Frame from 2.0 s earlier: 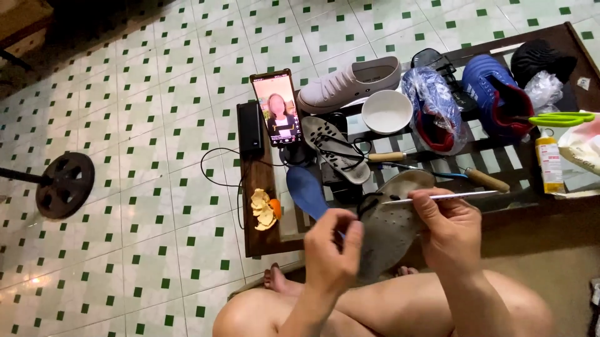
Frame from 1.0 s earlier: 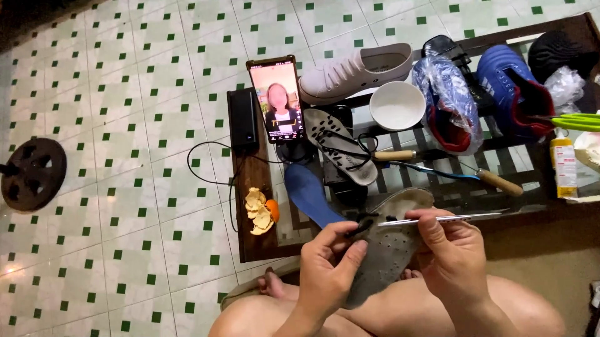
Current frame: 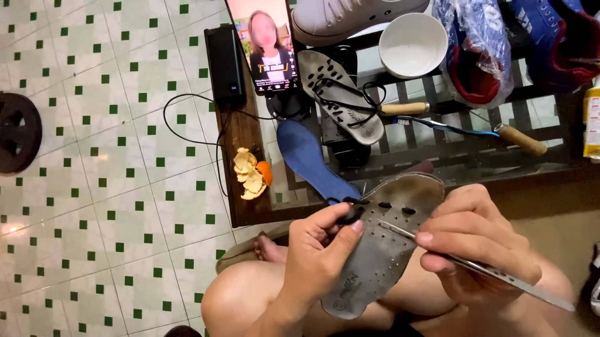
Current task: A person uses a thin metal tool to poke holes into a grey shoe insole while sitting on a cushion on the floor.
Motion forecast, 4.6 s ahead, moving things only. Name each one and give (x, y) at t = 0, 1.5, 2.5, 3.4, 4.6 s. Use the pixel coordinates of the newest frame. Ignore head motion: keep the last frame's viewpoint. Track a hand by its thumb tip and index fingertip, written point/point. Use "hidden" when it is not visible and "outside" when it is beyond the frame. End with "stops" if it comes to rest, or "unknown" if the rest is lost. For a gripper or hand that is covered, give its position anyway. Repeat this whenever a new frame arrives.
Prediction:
grey perforated insole: (382, 245) (385, 245) (465, 193) (528, 176) (463, 198)
thin metal tool: (473, 266) (416, 284) (559, 185) outside (510, 168)
black shoelace: (351, 213) (350, 218) (416, 191) (479, 183) (422, 208)
left hand: (360, 225)/(365, 216) (356, 233)/(367, 224) (311, 163)/(310, 158) (221, 55)/(202, 54) (237, 43)/(228, 48)
right hand: (424, 260)/(421, 239) (391, 283)/(387, 261) (515, 176)/(507, 166) (569, 149)/(554, 145) (486, 166)/(470, 170)

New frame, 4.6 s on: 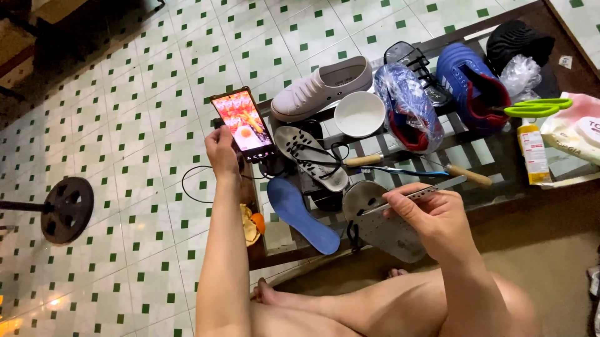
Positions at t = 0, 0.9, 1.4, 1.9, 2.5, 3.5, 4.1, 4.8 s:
grey perforated insole: (382, 223) (375, 250) (362, 249) (337, 230) (325, 238) (325, 236) (309, 208) (318, 198)
thin metal tool: (411, 197) (400, 214) (394, 215) (412, 238) (379, 286) (378, 291) (398, 254) (405, 232)
black shoelace: (353, 234) (348, 258) (342, 267) (332, 261) (326, 273) (326, 273) (314, 253) (339, 239)
left hand: (226, 129)/(223, 132) (343, 243)/(349, 241) (339, 252)/(349, 251) (325, 249)/(328, 234) (319, 255)/(327, 229) (320, 256)/(333, 241) (309, 241)/(308, 258) (314, 231)/(317, 236)
right hand: (392, 197)/(386, 201) (379, 218)/(377, 227) (378, 217)/(371, 222) (380, 244)/(371, 237) (351, 291)/(343, 277) (357, 294)/(346, 280) (373, 268)/(361, 262) (404, 253)/(397, 279)

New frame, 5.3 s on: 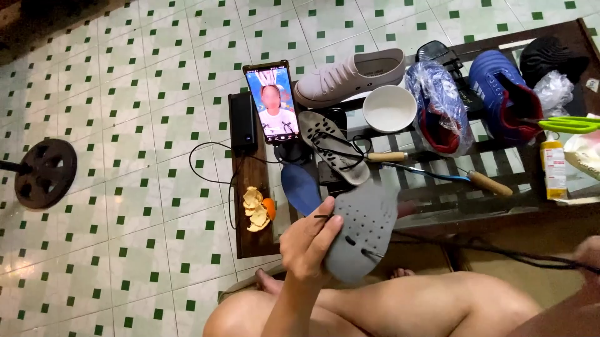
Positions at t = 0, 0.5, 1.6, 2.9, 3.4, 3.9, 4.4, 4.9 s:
grey perforated insole: (364, 229) (357, 236) (380, 222) (364, 208) (368, 210) (368, 211) (376, 216) (386, 235)
thin metal tool: hidden hidden (440, 258) (439, 253) (437, 255) (438, 260) (435, 284) (448, 275)
black shoelace: (478, 247) (463, 238) (375, 242) (382, 222) (386, 224) (387, 225) (390, 228) (374, 252)
left hand: (338, 231)/(337, 217) (347, 225)/(339, 213) (357, 237)/(366, 239) (354, 240)/(361, 226) (357, 240)/(366, 244) (358, 242)/(369, 244) (360, 246)/(371, 238) (360, 253)/(378, 243)

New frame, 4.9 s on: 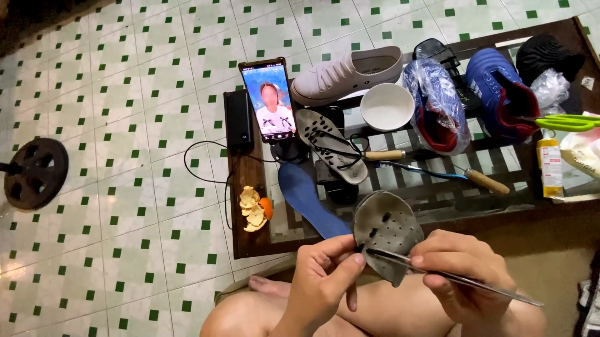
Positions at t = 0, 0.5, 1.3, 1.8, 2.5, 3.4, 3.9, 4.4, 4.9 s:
grey perforated insole: (388, 236) (389, 237) (390, 243) (388, 242) (395, 239) (388, 237) (384, 250) (397, 245) (407, 260)
thin metal tool: (452, 276) (451, 273) (454, 279) (451, 282) (439, 303) (446, 279) (460, 240) (420, 207) (432, 208)
black shoelace: (375, 253) (376, 252) (374, 254) (371, 254) (376, 255) (366, 245) (380, 252) (392, 256) (407, 271)
left hand: (362, 254)/(379, 244) (364, 256)/(380, 252) (367, 257)/(386, 251) (365, 258)/(385, 252) (375, 259)/(389, 248) (361, 247)/(342, 230) (359, 243)/(351, 230) (367, 249)/(382, 231) (387, 265)/(399, 247)
right hand: (433, 279)/(416, 262) (424, 272)/(414, 260) (432, 279)/(415, 265) (424, 277)/(411, 266) (403, 289)/(399, 273) (418, 270)/(408, 261) (436, 239)/(420, 231) (431, 200)/(421, 200) (443, 199)/(429, 200)

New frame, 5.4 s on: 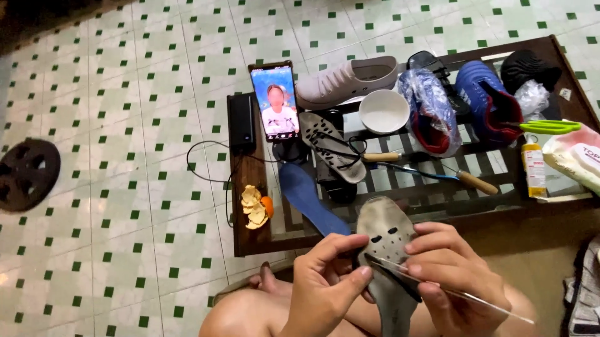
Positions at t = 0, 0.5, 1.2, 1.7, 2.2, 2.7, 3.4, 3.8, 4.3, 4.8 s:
grey perforated insole: (389, 262) (365, 249) (363, 247) (365, 245) (373, 247) stops
thin metal tool: (450, 290) (408, 276) (399, 274) (403, 275) (413, 269) (411, 272) (402, 276) (400, 277) (406, 274) (402, 277)
black shoelace: (386, 271) (358, 254) (348, 250) (357, 251) (361, 245) (360, 246) (354, 249) stops
left hand: (371, 267)/(370, 240) (358, 261)/(355, 233) (356, 258)/(356, 233) (357, 257)/(361, 233) (360, 251)/(359, 227) (361, 253)/(360, 228) (363, 258)/(362, 232) stops
right hand: (427, 282)/(413, 272) (400, 273)/(386, 263) (393, 279)/(377, 262) (377, 270)/(374, 258) (402, 272)/(387, 255) (392, 265)/(385, 255) (384, 270)/(380, 260) (380, 271)/(376, 259) (398, 275)/(389, 261) (389, 276)/(382, 262)

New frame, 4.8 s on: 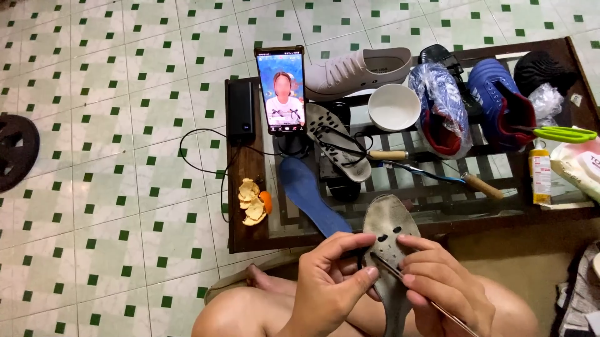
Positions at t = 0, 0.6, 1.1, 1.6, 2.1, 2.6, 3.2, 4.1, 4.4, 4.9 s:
thin metal tool: (428, 299) (427, 301) (434, 300) (430, 304) (430, 307) (429, 308) (441, 305) (438, 307) stops
right hand: (415, 297)/(405, 280) (400, 292)/(396, 275) (424, 298)/(410, 282) (422, 305)/(408, 286) (423, 309)/(408, 287) (417, 305)/(406, 289) (432, 307)/(414, 284) (420, 303)/(409, 287) stops

